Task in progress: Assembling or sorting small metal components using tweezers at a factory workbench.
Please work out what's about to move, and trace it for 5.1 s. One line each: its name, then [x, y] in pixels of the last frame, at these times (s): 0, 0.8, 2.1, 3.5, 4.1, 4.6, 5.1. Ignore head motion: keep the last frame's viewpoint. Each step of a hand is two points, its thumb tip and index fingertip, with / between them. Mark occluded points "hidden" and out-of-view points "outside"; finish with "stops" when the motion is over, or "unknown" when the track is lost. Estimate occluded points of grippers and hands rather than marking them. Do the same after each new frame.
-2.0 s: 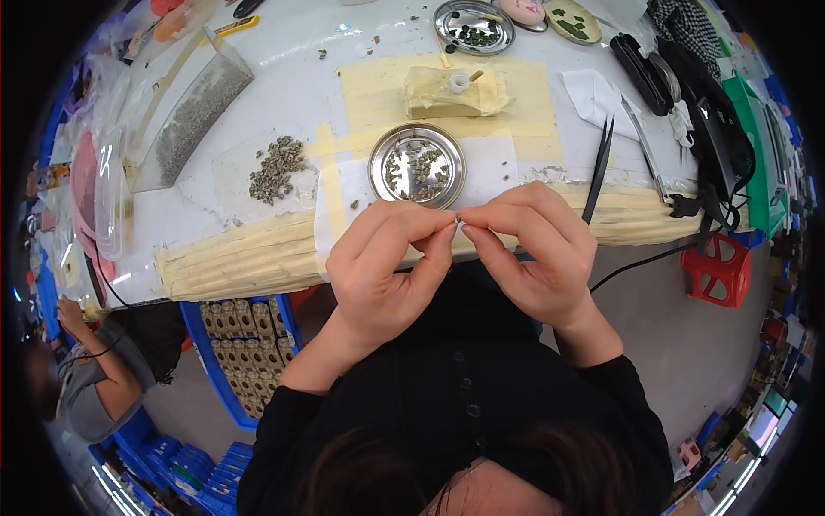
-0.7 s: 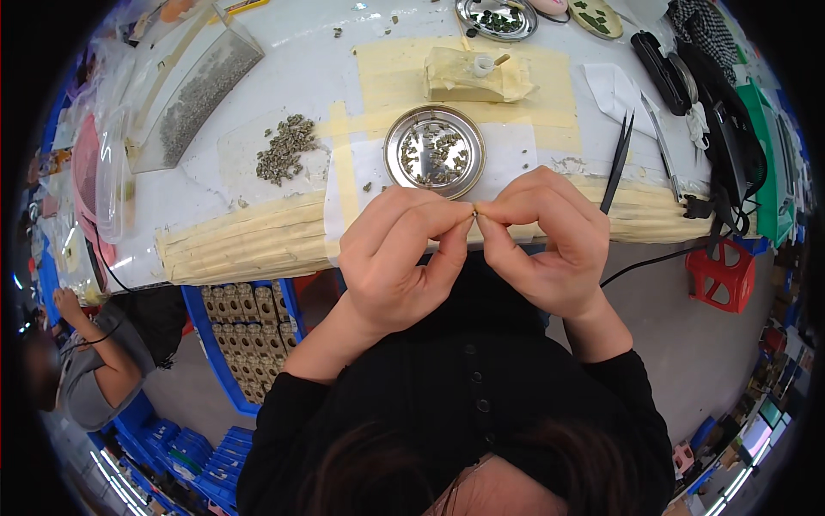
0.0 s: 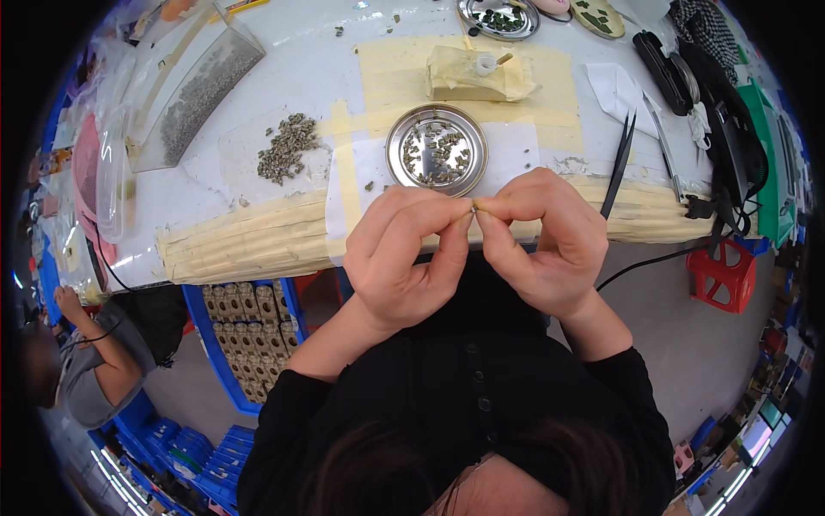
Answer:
small metal component: [473, 208] [471, 217] [475, 212] [472, 197] [473, 189] [472, 183] [478, 195]
left hand: [459, 209]/[457, 204] [465, 228]/[461, 231] [466, 225]/[463, 227] [444, 212]/[458, 191] [466, 212]/[467, 186] [457, 197]/[457, 181] [453, 207]/[465, 188]
right hand: [488, 214]/[493, 206] [500, 227]/[504, 219] [482, 221]/[493, 215] [486, 206]/[489, 195] [500, 202]/[497, 175] [489, 187]/[492, 173] [490, 206]/[490, 196]

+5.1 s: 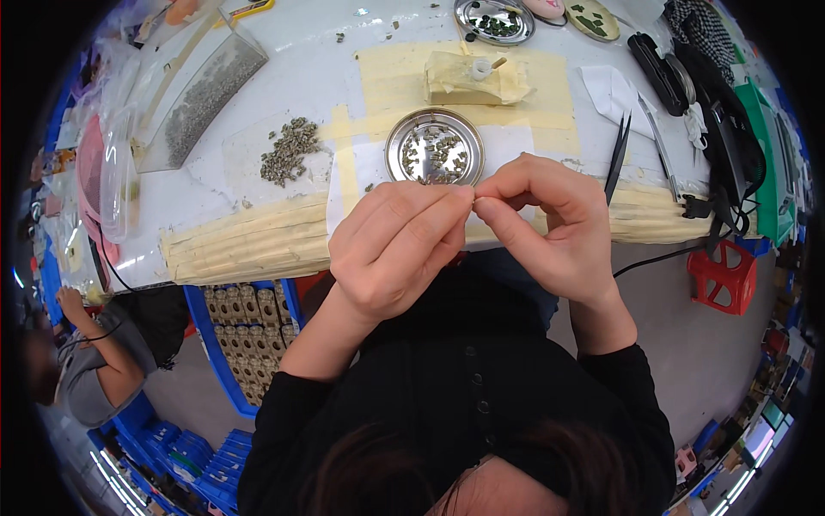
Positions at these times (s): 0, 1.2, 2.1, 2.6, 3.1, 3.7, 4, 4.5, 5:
left hand: [450, 209]/[461, 189] [450, 205]/[454, 198] [458, 210]/[462, 205] [468, 215]/[468, 218] [473, 218]/[470, 217] [463, 211]/[464, 202] [459, 206]/[470, 190] [450, 207]/[473, 198] [472, 205]/[477, 198]
right hand: [487, 207]/[486, 198] [479, 213]/[489, 206] [492, 207]/[489, 192] [490, 214]/[495, 204] [491, 209]/[499, 204] [499, 202]/[498, 189] [495, 207]/[495, 194] [492, 214]/[493, 205] [499, 207]/[504, 205]

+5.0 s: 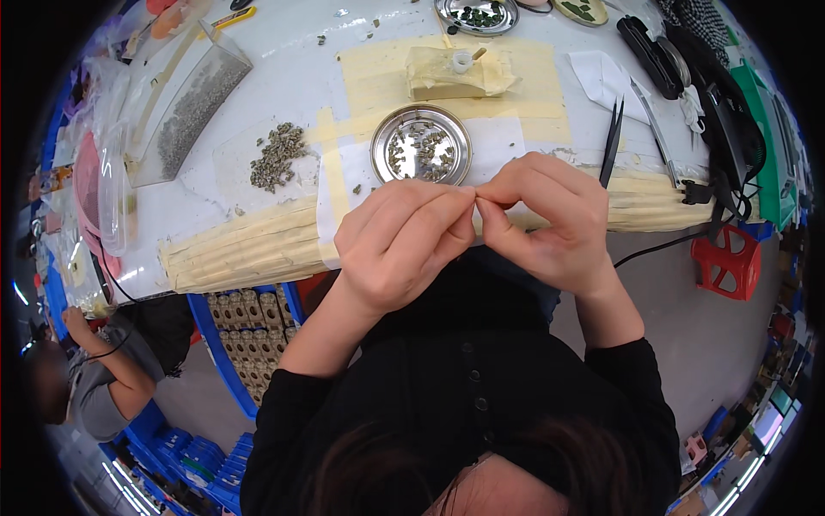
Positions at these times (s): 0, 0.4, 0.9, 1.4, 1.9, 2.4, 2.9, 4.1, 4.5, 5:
small metal component: [476, 193] [482, 193] [473, 193] [480, 196] [472, 191] [474, 190] [482, 192] [483, 211] [477, 193] [476, 199]
left hand: [461, 199]/[463, 192] [465, 197]/[464, 190] [466, 203]/[469, 199] [473, 207]/[474, 200] [467, 199]/[469, 199] [470, 202]/[468, 197] [457, 204]/[468, 182] [453, 219]/[468, 204] [464, 204]/[464, 192] [468, 207]/[467, 207]
right hand: [489, 200]/[493, 198] [489, 200]/[499, 200] [501, 202]/[495, 186] [493, 198]/[500, 192] [497, 199]/[495, 187] [496, 193]/[497, 187] [498, 201]/[495, 193] [488, 224]/[489, 224] [492, 198]/[495, 183] [498, 205]/[497, 187]

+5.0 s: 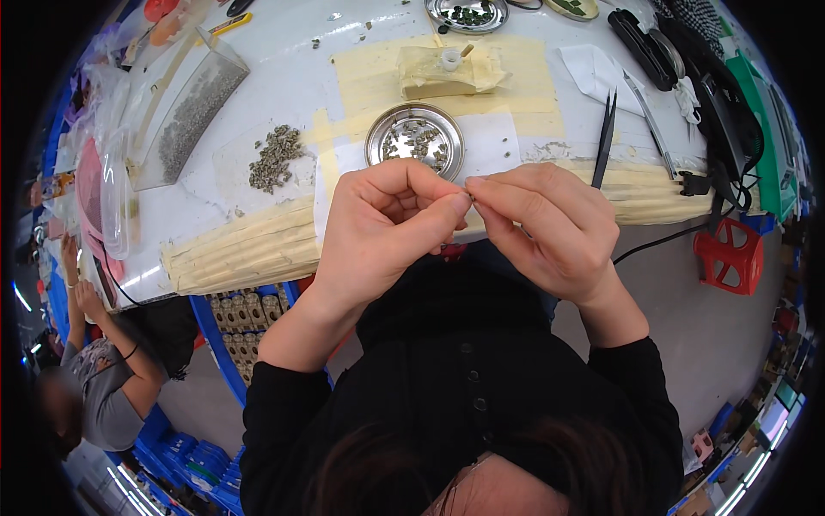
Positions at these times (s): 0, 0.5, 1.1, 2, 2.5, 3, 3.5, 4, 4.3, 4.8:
small metal component: [468, 193] [474, 200] [479, 183] [498, 167] [497, 161] [505, 164] [510, 173] [498, 170] hidden hidden
tiny greenish piece: hidden hidden [500, 170] [526, 157] [528, 139] [532, 131] stops
left hand: [460, 202]/[459, 202] [470, 210]/[467, 210] [471, 197]/[464, 193] [484, 178]/[483, 169] [489, 168]/[486, 163] [488, 177]/[486, 170] [492, 182]/[495, 175] [480, 180]/[489, 169] [469, 178]/[478, 164] [437, 176]/[439, 159]
right hand: [491, 200]/[488, 181] [494, 199]/[493, 192] [509, 178]/[510, 169] [542, 175]/[543, 164] [551, 154]/[549, 141] [526, 181]/[535, 164] [534, 178]/[544, 171] [585, 149]/[589, 147] [619, 152]/[611, 138] [632, 161]/[614, 136]

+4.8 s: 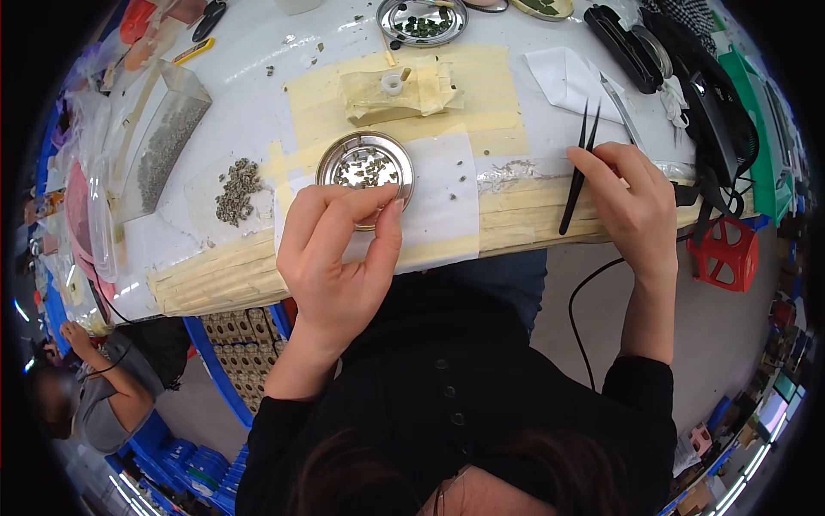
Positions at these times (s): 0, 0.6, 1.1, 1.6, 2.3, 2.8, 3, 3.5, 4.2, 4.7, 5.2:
black tweezers: [577, 173] [627, 169] [628, 176] [627, 177] [613, 192] [614, 196] [613, 196] [607, 226] [647, 215] [618, 259] [626, 259]
left hand: [388, 207]/[387, 191] [477, 163]/[476, 158] [483, 156]/[480, 148] [471, 177]/[474, 173] [476, 162]/[480, 149] [475, 164]/[483, 152] [478, 178]/[484, 165] [467, 195]/[475, 197] [372, 162]/[401, 161] [418, 185]/[442, 189] [459, 198]/[479, 202]
right hand: [608, 175]/[586, 150] [641, 170]/[614, 127] [633, 172]/[607, 133] [624, 169]/[603, 132] [593, 176]/[591, 152] [593, 175]/[592, 150] [592, 175]/[591, 151] [571, 218]/[570, 172] [611, 199]/[606, 175] [571, 245]/[578, 220] [574, 247]/[578, 220]

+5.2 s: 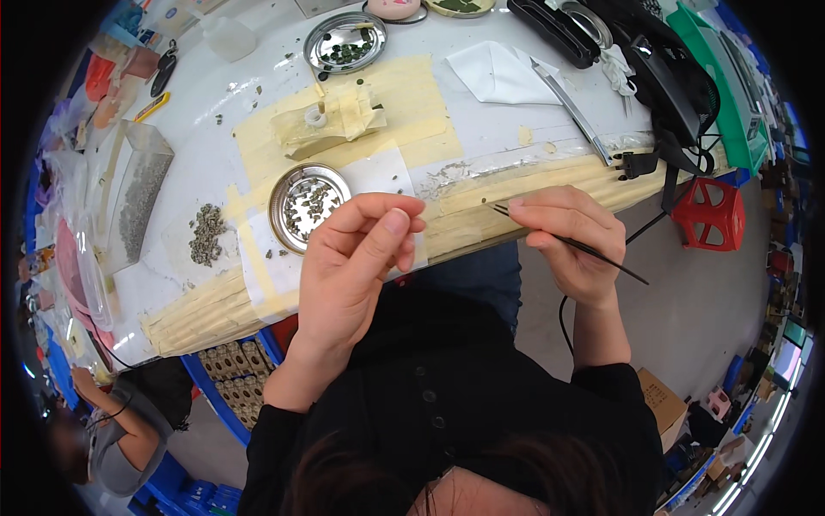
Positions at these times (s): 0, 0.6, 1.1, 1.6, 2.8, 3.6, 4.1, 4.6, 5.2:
black tweezers: [571, 241] [496, 234] [504, 185] [478, 170] [435, 293] [435, 174] [430, 176] [430, 171] [439, 176]
left hand: [392, 213]/[415, 212] [368, 232]/[390, 239] [323, 237]/[345, 244] [307, 229]/[329, 231] [321, 214]/[342, 211] [324, 227]/[341, 218] unknown
right hand: [520, 240]/[519, 211] [459, 255]/[443, 229] [451, 190]/[447, 175] [428, 179]/[432, 169] [369, 300]/[369, 253] [423, 167]/[397, 187] [417, 165]/[390, 194] [437, 150]/[404, 179] [441, 163]/[404, 177]

